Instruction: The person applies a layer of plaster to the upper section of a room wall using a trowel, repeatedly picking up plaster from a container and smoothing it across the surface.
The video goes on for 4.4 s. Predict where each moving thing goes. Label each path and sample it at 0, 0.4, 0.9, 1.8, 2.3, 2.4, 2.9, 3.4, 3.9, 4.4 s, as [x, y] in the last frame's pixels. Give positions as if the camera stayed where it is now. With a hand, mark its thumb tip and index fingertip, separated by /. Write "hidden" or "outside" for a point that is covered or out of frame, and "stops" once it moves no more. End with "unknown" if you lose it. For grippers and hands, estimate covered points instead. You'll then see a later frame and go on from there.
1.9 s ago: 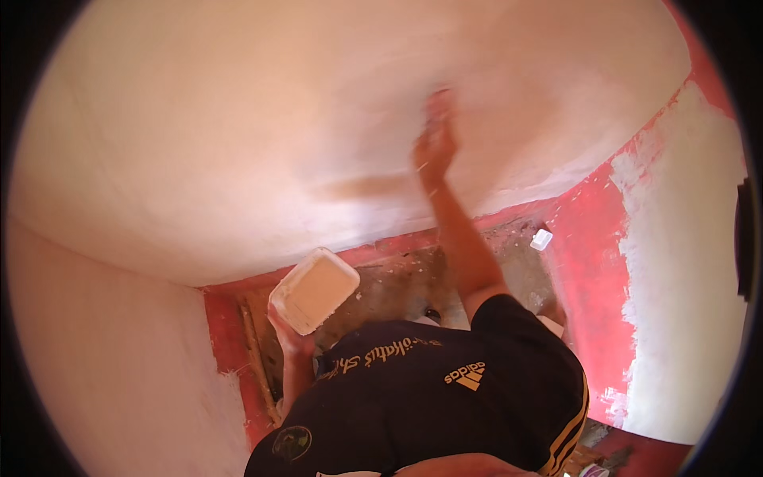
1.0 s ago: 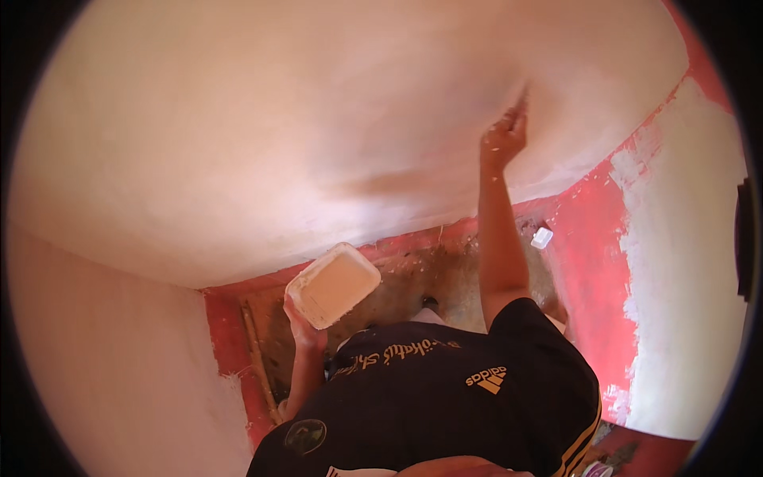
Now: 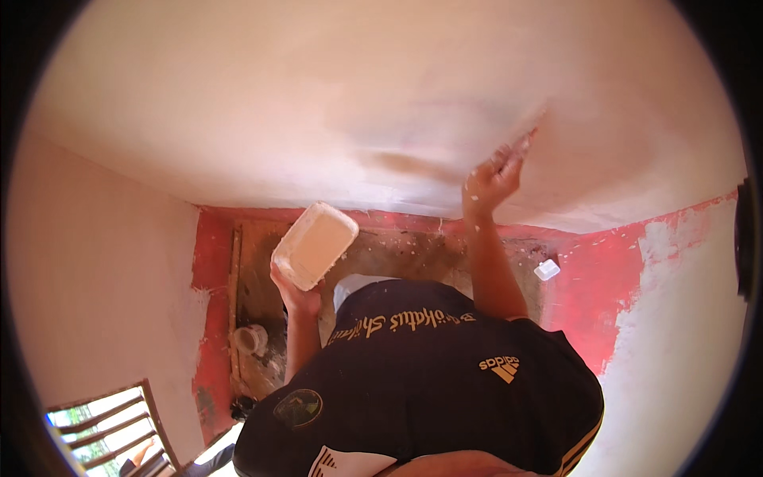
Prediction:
rectangular plastic plaster container: [316, 246] [293, 241] [225, 212] [199, 200] [204, 197] [202, 202] [203, 204] [210, 206] [242, 206] [345, 214]
red plaster scraper: [527, 135] [441, 136] [337, 125] [264, 131] [271, 128] [298, 146] [279, 147] [256, 132] [377, 126] [494, 190]
left hand: [273, 265]/[293, 245] [248, 258]/[268, 240] [185, 220]/[206, 204] [167, 199]/[188, 192] [171, 193]/[193, 187] [168, 197]/[189, 188] [169, 199]/[192, 191] [175, 204]/[196, 196] [197, 211]/[221, 197] [300, 217]/[314, 199]
right hand: [483, 158]/[505, 133] [432, 167]/[440, 135] [324, 154]/[318, 126] [268, 148]/[276, 123] [274, 148]/[275, 126] [288, 156]/[293, 135] [288, 142]/[299, 119] [272, 151]/[282, 128] [360, 134]/[383, 110] [495, 206]/[507, 195]

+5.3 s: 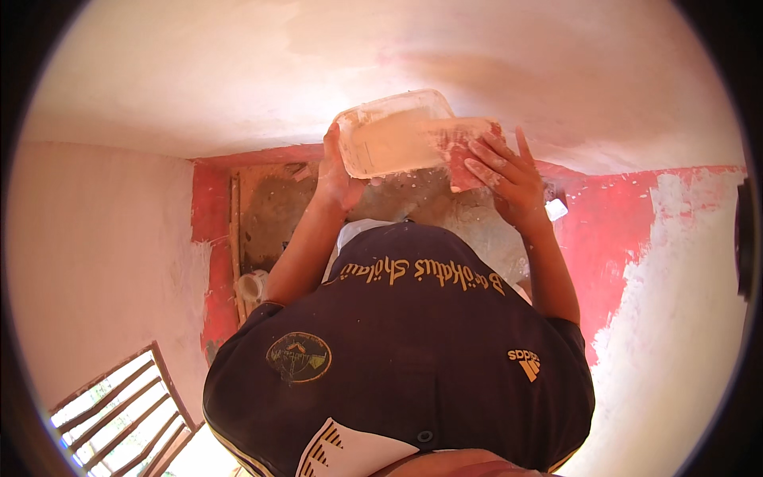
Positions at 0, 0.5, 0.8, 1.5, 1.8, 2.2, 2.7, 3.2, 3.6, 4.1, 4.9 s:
rectangular plastic plaster container: [395, 135] [384, 141] [381, 141] [384, 139] [386, 141] [378, 148] [374, 159] [370, 167] [357, 167] [318, 187] [189, 249]
red plaster scraper: [463, 148] [500, 142] [462, 164] [491, 117] [496, 120] [478, 144] [457, 156] [448, 171] [456, 171] [399, 174] [226, 216]
left hand: [330, 124]/[368, 116] [317, 134]/[347, 122] [316, 134]/[347, 122] [317, 138]/[350, 127] [323, 138]/[355, 128] [313, 149]/[339, 131] [309, 160]/[337, 144] [306, 169]/[332, 152] [291, 179]/[316, 156] [264, 201]/[284, 182] [168, 267]/[179, 248]
right hand: [490, 174]/[468, 161] [514, 169]/[505, 156] [481, 184]/[465, 177] [514, 140]/[512, 129] [503, 152]/[501, 141] [479, 176]/[480, 165] [458, 188]/[458, 173] [453, 200]/[453, 184] [453, 202]/[454, 191] [411, 204]/[410, 194] [239, 234]/[239, 225]

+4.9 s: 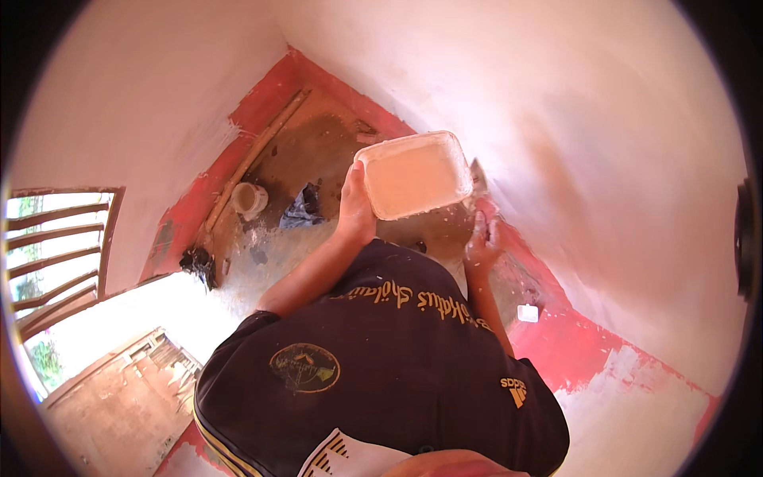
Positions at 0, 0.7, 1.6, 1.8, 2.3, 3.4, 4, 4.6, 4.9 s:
rectangular plastic plaster container: [414, 175] [324, 160] [322, 160] [309, 153] [301, 143] [277, 141] [285, 147] [309, 181] [357, 187]
red plaster scraper: [479, 188] [388, 169] [414, 196] [407, 194] [401, 154] [255, 122] [258, 148] [286, 169] [339, 164]
left hand: [356, 162]/[379, 154] [273, 151]/[297, 145] [265, 148]/[295, 137] [252, 145]/[284, 131] [243, 139]/[273, 126] [235, 117]/[266, 108] [235, 123]/[266, 113] [258, 149]/[291, 140] [299, 153]/[331, 146]
right hand: [485, 218]/[487, 209] [396, 194]/[397, 183] [412, 207]/[412, 196] [404, 205]/[405, 187] [406, 193]/[407, 179] [291, 132]/[256, 116] [294, 159]/[262, 139] [328, 179]/[290, 159] [384, 181]/[353, 161]

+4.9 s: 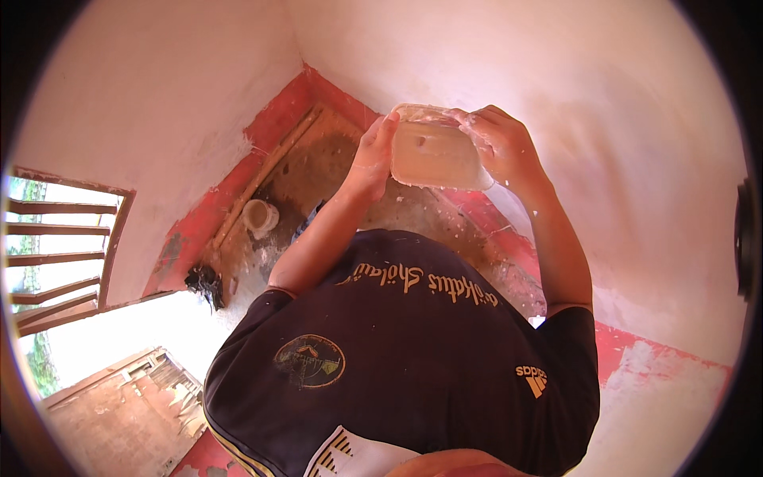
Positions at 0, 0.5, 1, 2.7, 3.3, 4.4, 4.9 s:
rectangular plastic plaster container: [439, 149] [528, 179] [563, 198] [562, 208] [556, 212] [553, 210] [550, 199]
red plaster scraper: [438, 119] [536, 149] [573, 179] [576, 210] [565, 205] [583, 196] [574, 202]
left hand: [391, 114]/[411, 116] [497, 140]/[505, 143] [545, 170]/[544, 170] [544, 187]/[545, 180] [540, 187]/[540, 182] [534, 190]/[537, 184] [530, 183]/[532, 182]
right hand: [474, 135]/[453, 115] [562, 164]/[551, 143] [589, 194]/[584, 177] [588, 211]/[584, 198] [578, 206]/[570, 190] [594, 202]/[592, 188] [587, 207]/[585, 197]

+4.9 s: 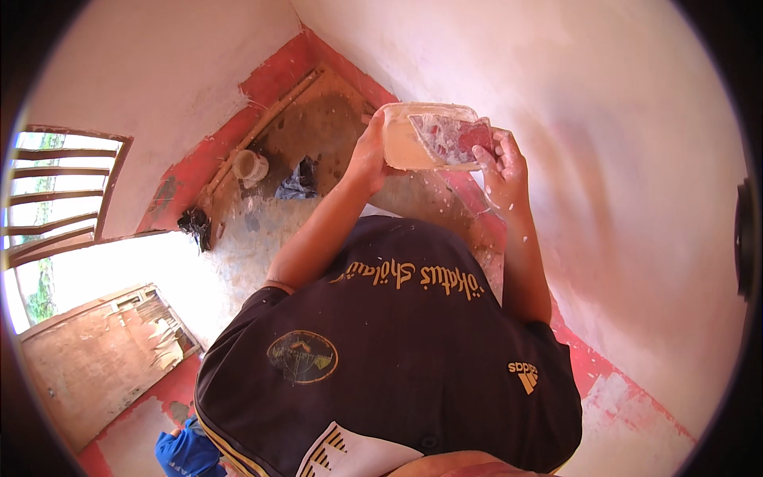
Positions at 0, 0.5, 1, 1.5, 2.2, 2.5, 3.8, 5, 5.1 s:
rectangular plastic plaster container: [429, 137] [429, 117] [426, 117] [421, 116] [316, 55] outside outside [605, 167] [606, 180]
red plaster scraper: [453, 137] [454, 119] [467, 108] [474, 111] [404, 32] outside outside [717, 358] [713, 367]
left hand: [380, 111]/[406, 114] [383, 91]/[405, 98] [390, 88]/[412, 95] [375, 88]/[401, 93] [282, 29]/[313, 30] outside outside [606, 121]/[607, 143] [609, 132]/[608, 152]
right hand: [476, 146]/[480, 134] [478, 129]/[480, 117] [486, 123]/[490, 109] [485, 128]/[489, 107] [415, 44]/[420, 37] outside outside [714, 365]/[715, 361] [713, 370]/[713, 367]

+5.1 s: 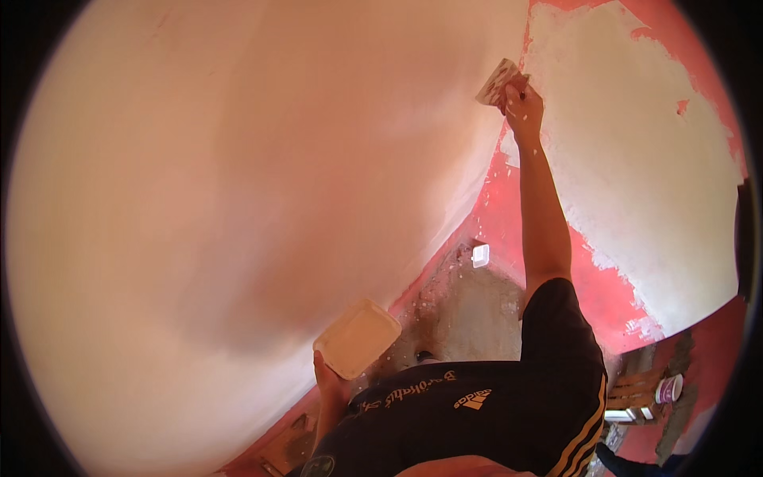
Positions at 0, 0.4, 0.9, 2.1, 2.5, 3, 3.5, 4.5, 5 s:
rectangular plastic plaster container: [358, 339] [392, 299] [425, 267] [447, 251] [444, 258] [421, 296] [396, 336] [453, 266] [496, 220]
red plaster scraper: [502, 86] [431, 59] [452, 81] [508, 62] [526, 59] [515, 62] [495, 66] [545, 45] [543, 42]
left hand: [315, 349]/[331, 333] [361, 311]/[370, 298] [403, 278]/[400, 271] [430, 264]/[424, 257] [429, 280]/[423, 268] unknown
right hand: [505, 83]/[502, 83] [443, 73]/[445, 54] [478, 92]/[473, 85] [508, 80]/[505, 79] [520, 72]/[517, 70] [505, 75]/[502, 74] [499, 81]/[494, 76] [537, 49]/[532, 49] [542, 49]/[539, 50]

